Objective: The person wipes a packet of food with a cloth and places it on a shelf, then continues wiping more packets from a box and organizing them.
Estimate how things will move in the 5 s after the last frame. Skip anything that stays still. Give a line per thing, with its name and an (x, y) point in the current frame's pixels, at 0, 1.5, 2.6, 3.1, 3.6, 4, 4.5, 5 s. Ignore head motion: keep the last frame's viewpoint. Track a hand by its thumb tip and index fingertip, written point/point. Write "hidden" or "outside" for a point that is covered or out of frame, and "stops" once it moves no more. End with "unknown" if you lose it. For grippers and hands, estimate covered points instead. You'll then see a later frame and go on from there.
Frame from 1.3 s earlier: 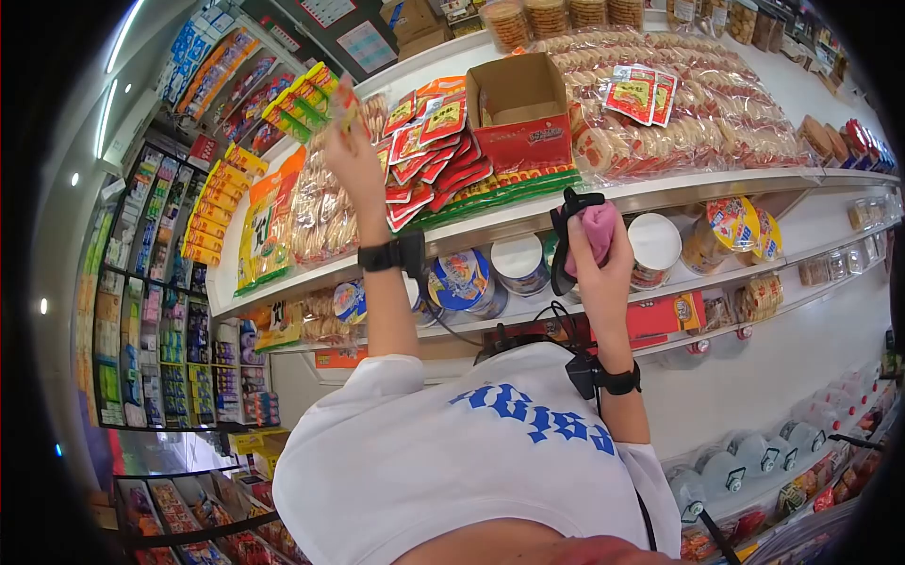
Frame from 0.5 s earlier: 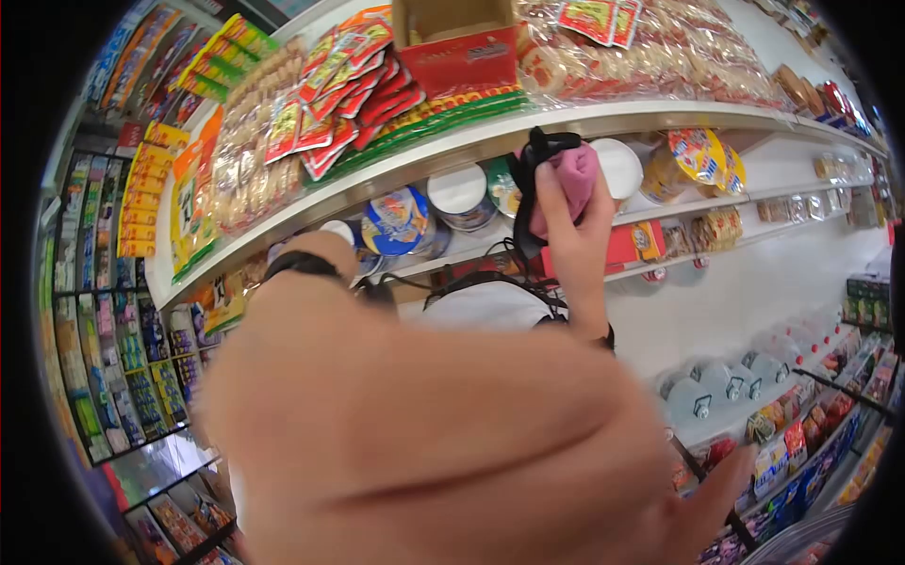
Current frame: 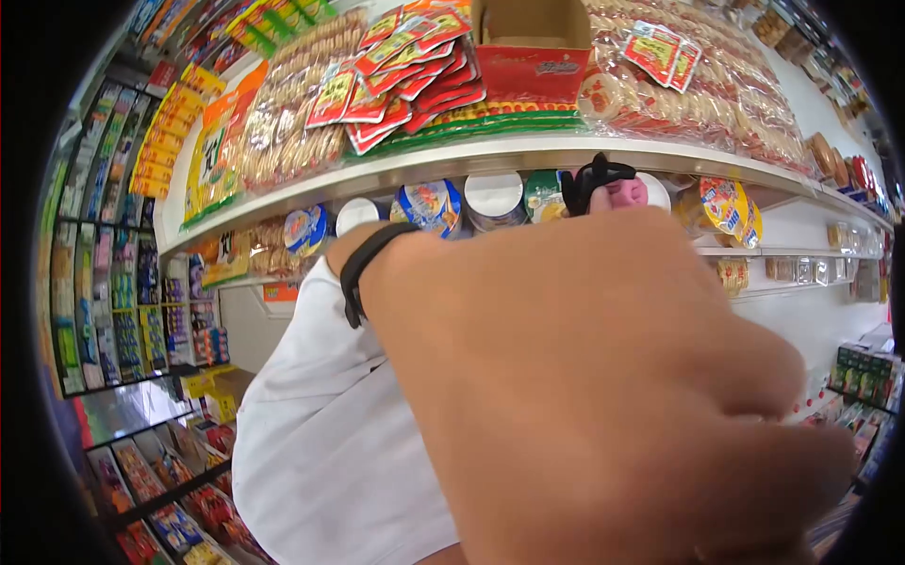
pink and black cloth: (608, 188) (681, 186) (564, 168) (409, 149) (432, 155) (395, 140) (639, 155) (746, 65)
red and yellow snack packet: hidden (608, 59) hidden (433, 138) (427, 133) (403, 186) (411, 166) (434, 219)
left hand: (637, 418)/(640, 401) (568, 31)/(572, 17) (501, 151)/(564, 141) (391, 120)/(432, 97) (400, 149)/(356, 119) (387, 158)/(421, 144) (379, 156)/(389, 142) (408, 210)/(403, 195)
right hand: (595, 190)/(596, 183) (684, 169)/(655, 149) (521, 186)/(557, 103) (441, 174)/(443, 114) (447, 168)/(462, 149) (414, 182)/(421, 109) (620, 165)/(652, 136) (738, 92)/(755, 87)

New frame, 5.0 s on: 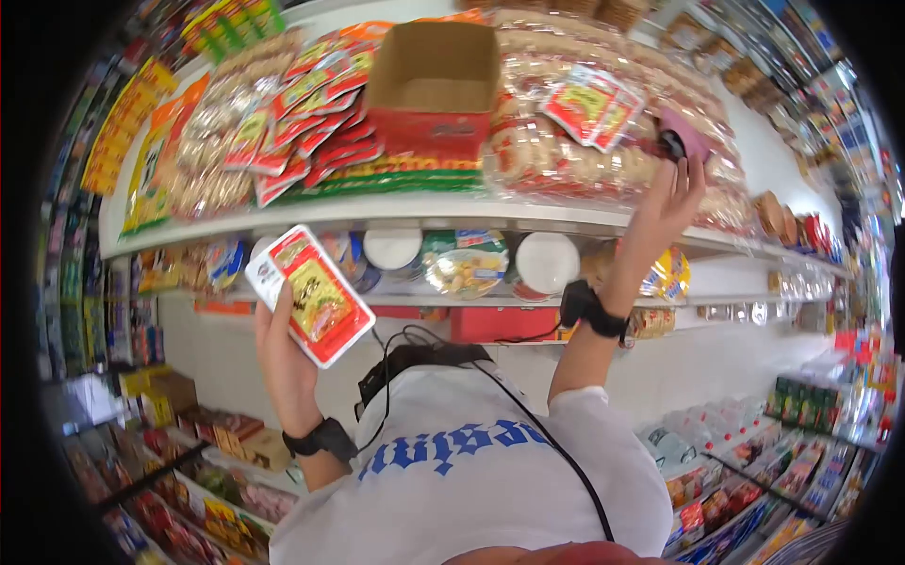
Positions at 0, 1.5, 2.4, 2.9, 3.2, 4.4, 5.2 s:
pink and black cloth: (682, 137) (647, 133) stops
red and yellow snack packet: (311, 294) (207, 245) hidden hidden hidden hidden hidden
red and yellow snack packet: hidden (232, 113) (188, 255) (207, 249) hidden hidden hidden
red and yellow snack packet: (246, 137) (246, 137) (243, 139) (211, 197) (223, 226) (235, 224) (241, 218)
red and yellow snack packet: hidden hidden (229, 115) (229, 115) (229, 115) (280, 91) (218, 153)
stack of red snack packets: hidden hidden (186, 254) (204, 247) (187, 241) (204, 239) (202, 237)
left hand: (285, 287)/(286, 266) (188, 234)/(218, 213) (164, 237)/(180, 214) (177, 228)/(200, 204) (170, 222)/(199, 192) (191, 227)/(212, 204) (179, 223)/(209, 199)
right hand: (667, 164)/(692, 155) (228, 88)/(245, 86) (216, 179)/(208, 145) (197, 238)/(178, 224) (213, 286)/(188, 272) (295, 121)/(304, 104) (256, 170)/(261, 146)

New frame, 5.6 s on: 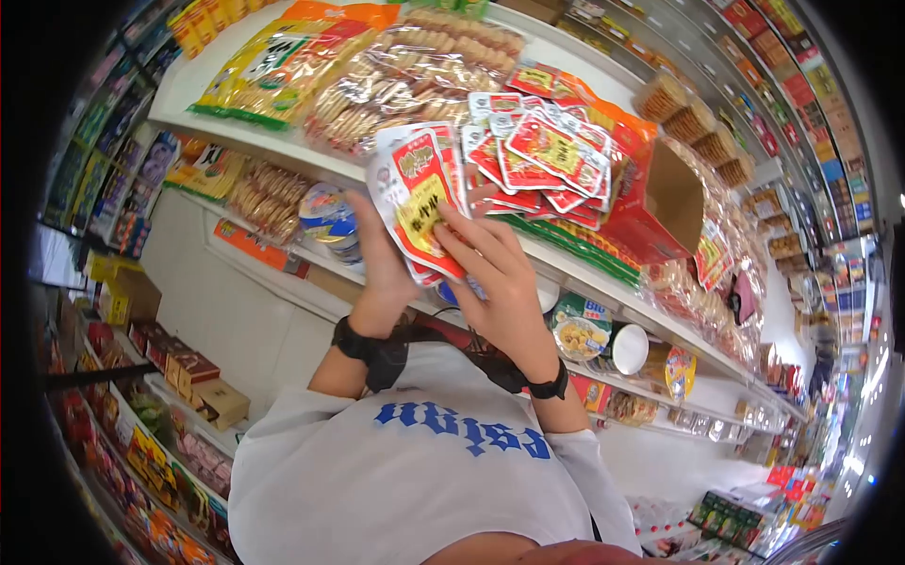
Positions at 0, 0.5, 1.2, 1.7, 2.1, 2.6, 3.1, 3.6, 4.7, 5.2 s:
red and yellow snack packet: (557, 150) (552, 146) (480, 225) (431, 215) (431, 215) hidden hidden hidden hidden hidden
red and yellow snack packet: hidden hidden (520, 154) (520, 154) (523, 148) (423, 217) (432, 220) hidden hidden hidden
red and yellow snack packet: hidden hidden (573, 157) (573, 157) (573, 157) (573, 157) (568, 160) (440, 196) hidden hidden
red and yellow snack packet: hidden hidden hidden hidden hidden hidden hidden (538, 174) (456, 200) (425, 202)
stack of red snack packets: (421, 209) (415, 211) (453, 249) (428, 217) (426, 216) (419, 214) (428, 219) (424, 214) (437, 208) (414, 202)
left hand: (332, 188)/(442, 153) (413, 182)/(441, 174) (426, 171)/(479, 182) (431, 203)/(453, 193) (424, 190)/(448, 190) (405, 198)/(426, 185) (424, 200)/(439, 190) (397, 187)/(443, 182) (419, 203)/(441, 183) (406, 208)/(425, 185)
right hand: (459, 276)/(444, 231) (530, 181)/(562, 142) (524, 244)/(495, 223) (523, 203)/(519, 154) (532, 189)/(531, 158) (498, 252)/(486, 203) (553, 192)/(568, 171) (461, 262)/(455, 251) (465, 272)/(452, 240) (497, 184)/(512, 149)

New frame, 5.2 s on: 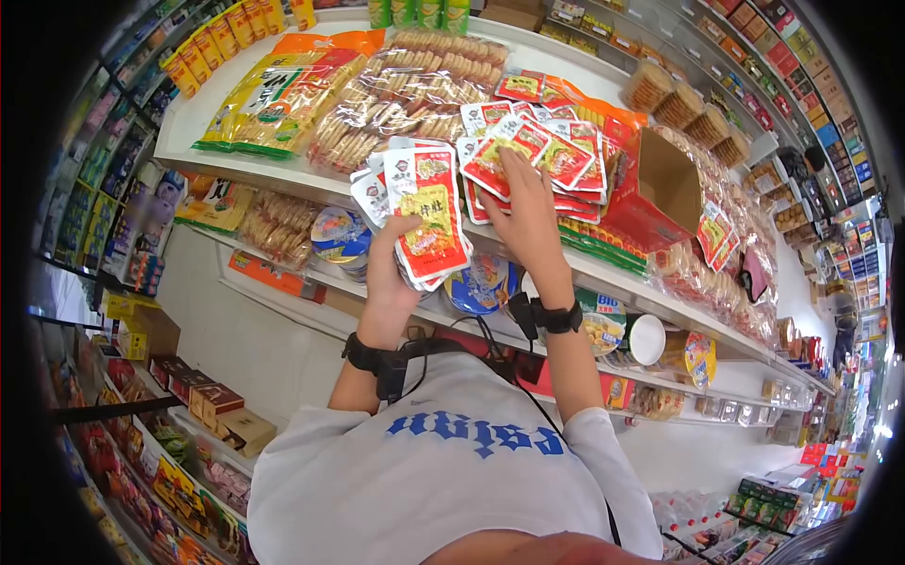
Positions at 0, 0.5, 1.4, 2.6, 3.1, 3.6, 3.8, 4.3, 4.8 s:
red and yellow snack packet: (505, 155) (450, 201) hidden hidden hidden hidden hidden hidden hidden
stack of red snack packets: (417, 213) (426, 211) (555, 237) (562, 257) (561, 257) (546, 248) (543, 241) (555, 248) (542, 245)
left hand: (410, 220)/(427, 197) (427, 220)/(430, 193) (527, 243)/(522, 214) (585, 226)/(574, 182) (580, 231)/(576, 194) (558, 198)/(541, 158) (540, 181)/(525, 157) (523, 178)/(515, 165) (505, 176)/(498, 160)
right hand: (494, 189)/(504, 154) (475, 253)/(473, 230) (563, 258)/(591, 223) (533, 281)/(559, 242) (538, 281)/(560, 240) (537, 287)/(569, 236) (535, 318)/(581, 228) (567, 319)/(611, 225) (538, 313)/(583, 232)

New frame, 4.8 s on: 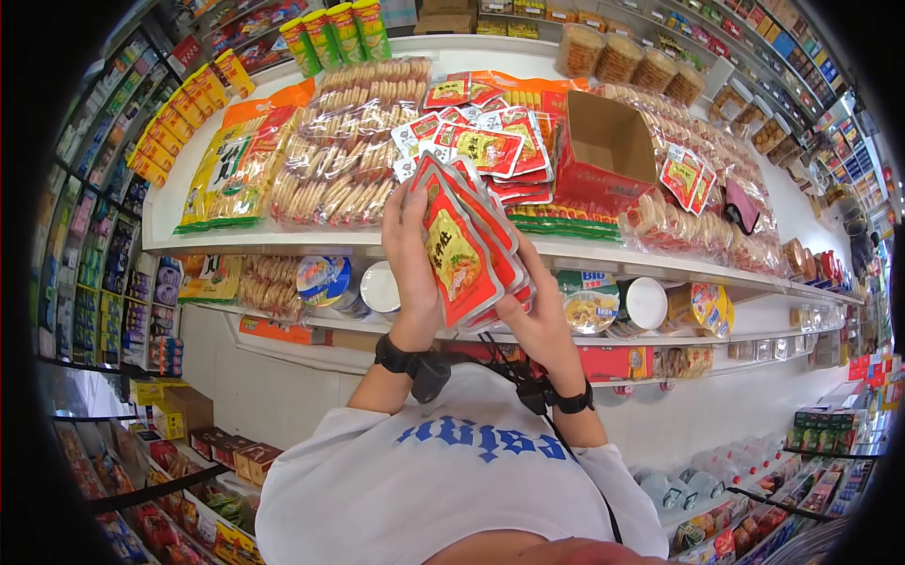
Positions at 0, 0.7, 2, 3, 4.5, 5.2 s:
stack of red snack packets: (470, 243) (477, 241) (630, 111) (602, 120) (596, 153) (596, 152)
left hand: (415, 190)/(415, 175) (411, 196)/(410, 180) (619, 59)/(611, 75) (602, 92)/(578, 72) (602, 102)/(559, 71) (574, 176)/(582, 111)
right hand: (476, 311)/(510, 218) (474, 318)/(513, 233) (612, 127)/(654, 96) (592, 140)/(610, 117) (607, 144)/(615, 142) (596, 185)/(611, 167)

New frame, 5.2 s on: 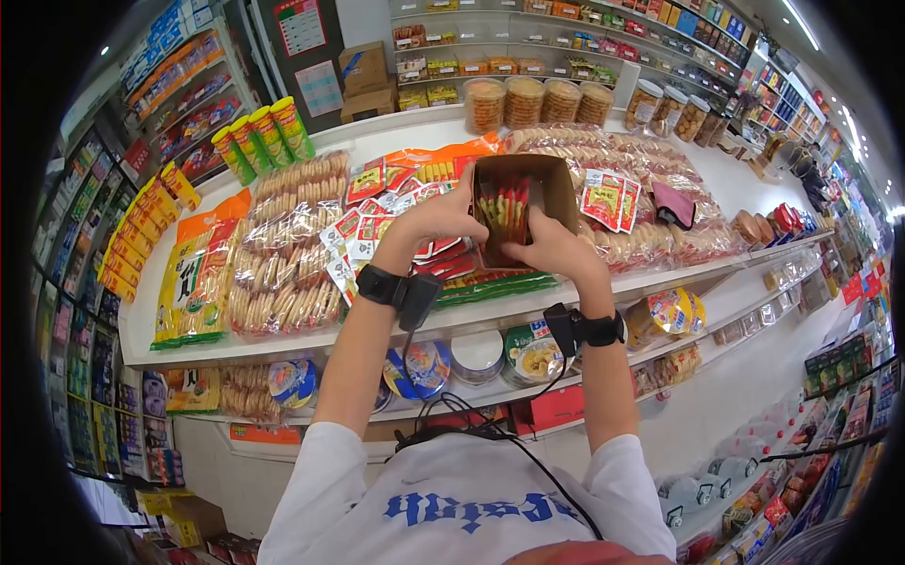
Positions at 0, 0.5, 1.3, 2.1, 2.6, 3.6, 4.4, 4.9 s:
red and yellow snack packet: (399, 234) (399, 234) (399, 234) (399, 234) (380, 241) (299, 339) hidden hidden
red and yellow snack packet: hidden hidden hidden hidden (366, 278) (317, 286) (311, 343) (311, 349)
red and yellow snack packet: hidden hidden hidden hidden hidden (330, 294) (330, 294) (344, 283)
left hand: (484, 240)/(483, 172) (496, 226)/(479, 160) (509, 230)/(478, 165) (400, 234)/(407, 221) (360, 356)/(374, 347) (290, 338)/(306, 326) (284, 331)/(286, 311) (286, 341)/(313, 317)
right hand: (510, 242)/(522, 218) (511, 232)/(528, 214) (504, 244)/(515, 199) (520, 230)/(530, 181) (421, 269)/(387, 234) (343, 326)/(329, 281) (338, 379)/(309, 353) (379, 303)/(363, 286)

